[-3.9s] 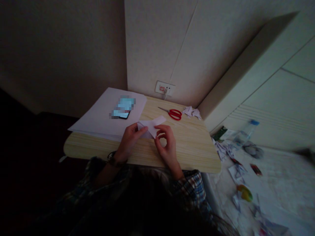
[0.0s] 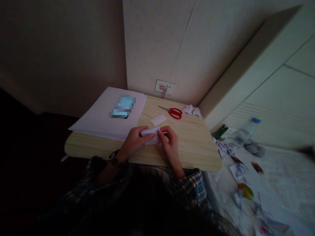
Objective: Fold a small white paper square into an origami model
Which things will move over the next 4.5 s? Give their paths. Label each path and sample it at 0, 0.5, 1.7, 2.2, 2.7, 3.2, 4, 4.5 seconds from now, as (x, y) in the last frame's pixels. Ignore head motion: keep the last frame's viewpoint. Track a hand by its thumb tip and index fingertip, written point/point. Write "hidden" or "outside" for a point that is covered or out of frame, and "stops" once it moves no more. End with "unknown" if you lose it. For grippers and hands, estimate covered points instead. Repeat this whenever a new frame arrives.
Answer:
folded white origami paper: (151, 134) (151, 132) (151, 129) (149, 127) (151, 128) (150, 131) stops
left hand: (156, 135)/(151, 137) (156, 133)/(153, 130) (152, 129)/(149, 120) (151, 129)/(147, 119) (153, 130)/(147, 117) (152, 130)/(152, 125) (153, 131)/(153, 123) (152, 130)/(153, 122)
right hand: (158, 131)/(158, 134) (160, 130)/(160, 137) (159, 131)/(157, 137) (152, 135)/(152, 139) (156, 133)/(161, 125) (156, 133)/(161, 130) (157, 134)/(152, 133) (159, 134)/(151, 134)

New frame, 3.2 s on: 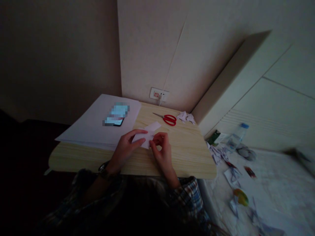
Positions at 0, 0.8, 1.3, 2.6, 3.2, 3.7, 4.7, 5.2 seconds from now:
folded white origami paper: (144, 139) (144, 140) (143, 139) (142, 137) (142, 137) (141, 138) (145, 142) (147, 146)
left hand: (146, 139)/(147, 133) (147, 140)/(148, 131) (146, 138)/(147, 129) (146, 139)/(145, 127) (146, 140)/(146, 128) (145, 138)/(145, 133) (149, 141)/(145, 142) (150, 143)/(146, 143)
right hand: (151, 141)/(155, 138) (151, 142)/(146, 142) (153, 143)/(145, 143) (147, 142)/(149, 149) (148, 142)/(149, 150) (148, 141)/(147, 148) (154, 139)/(153, 142) (153, 140)/(155, 139)

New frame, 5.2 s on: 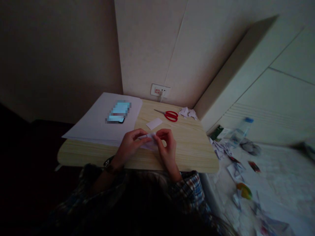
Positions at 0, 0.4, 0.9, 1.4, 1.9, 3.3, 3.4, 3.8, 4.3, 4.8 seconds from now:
folded white origami paper: (149, 141) (149, 140) (149, 140) (148, 142) (148, 143) (148, 146) (147, 144) (148, 142) (144, 134) (148, 137)
left hand: (152, 139)/(148, 138) (152, 138)/(147, 138) (152, 137)/(147, 139) (152, 139)/(148, 139) (152, 139)/(148, 140) (153, 138)/(147, 141) (150, 136)/(146, 140) (152, 140)/(149, 141) (145, 130)/(141, 131) (151, 135)/(149, 133)
right hand: (155, 136)/(157, 135) (155, 136)/(156, 137) (154, 136)/(156, 136) (154, 137)/(154, 142) (153, 136)/(154, 141) (153, 136)/(153, 141) (152, 136)/(152, 143) (153, 136)/(153, 144) (150, 140)/(152, 134) (155, 135)/(155, 136)

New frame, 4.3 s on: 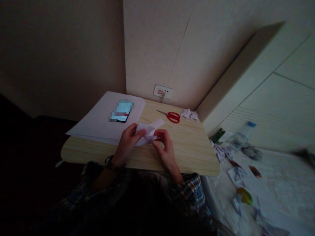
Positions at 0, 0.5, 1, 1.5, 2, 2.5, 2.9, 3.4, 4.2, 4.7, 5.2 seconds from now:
folded white origami paper: (146, 134) (150, 137) stops
left hand: (148, 131)/(144, 131) (153, 135)/(151, 134) (154, 139)/(152, 139) (154, 138)/(153, 136) (155, 138)/(153, 135) (155, 140)/(154, 136) (157, 141)/(155, 136) (155, 136)/(152, 132) stops
right hand: (152, 140)/(154, 135) (157, 136)/(157, 137) (157, 136)/(156, 134) (157, 137)/(155, 132) (157, 137)/(153, 132) (157, 136)/(154, 136) (157, 137)/(155, 138) (156, 137)/(155, 136) (160, 134)/(159, 136) stops

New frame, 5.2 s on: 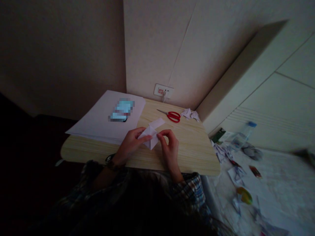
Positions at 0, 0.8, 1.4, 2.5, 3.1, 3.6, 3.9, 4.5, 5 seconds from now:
left hand: (154, 135)/(153, 133) (155, 136)/(153, 135) (154, 136)/(151, 138) (157, 141)/(154, 142) (154, 139)/(154, 138) (156, 140)/(155, 140) (156, 141)/(156, 140) (156, 138)/(154, 139) (151, 132)/(151, 133)
right hand: (159, 134)/(159, 136) (160, 134)/(159, 137) (157, 134)/(156, 137) (159, 135)/(158, 139) (160, 134)/(157, 138) (162, 134)/(160, 138) (164, 133)/(161, 137) (163, 134)/(158, 138) (158, 138)/(159, 130)

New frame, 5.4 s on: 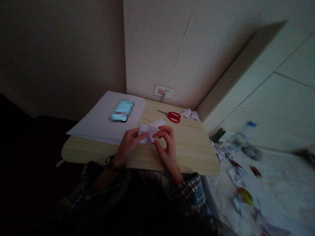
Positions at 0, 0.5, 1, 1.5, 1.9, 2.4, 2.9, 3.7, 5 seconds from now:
folded white origami paper: (149, 134) (151, 137) (152, 139) (152, 139) (152, 141) (152, 140) (151, 141) stops
left hand: (150, 133)/(152, 133) (156, 138)/(154, 139) (155, 140)/(155, 140) (156, 140)/(155, 140) (156, 142)/(155, 142) (157, 142)/(154, 142) (156, 141)/(152, 143) (156, 139)/(149, 143) (152, 135)/(149, 134)
right hand: (155, 139)/(154, 138) (158, 136)/(158, 140) (159, 137)/(159, 141) (161, 136)/(161, 140) (160, 136)/(160, 138) (160, 136)/(160, 139) (159, 136)/(162, 136) (161, 135)/(159, 135) (156, 137)/(157, 140)

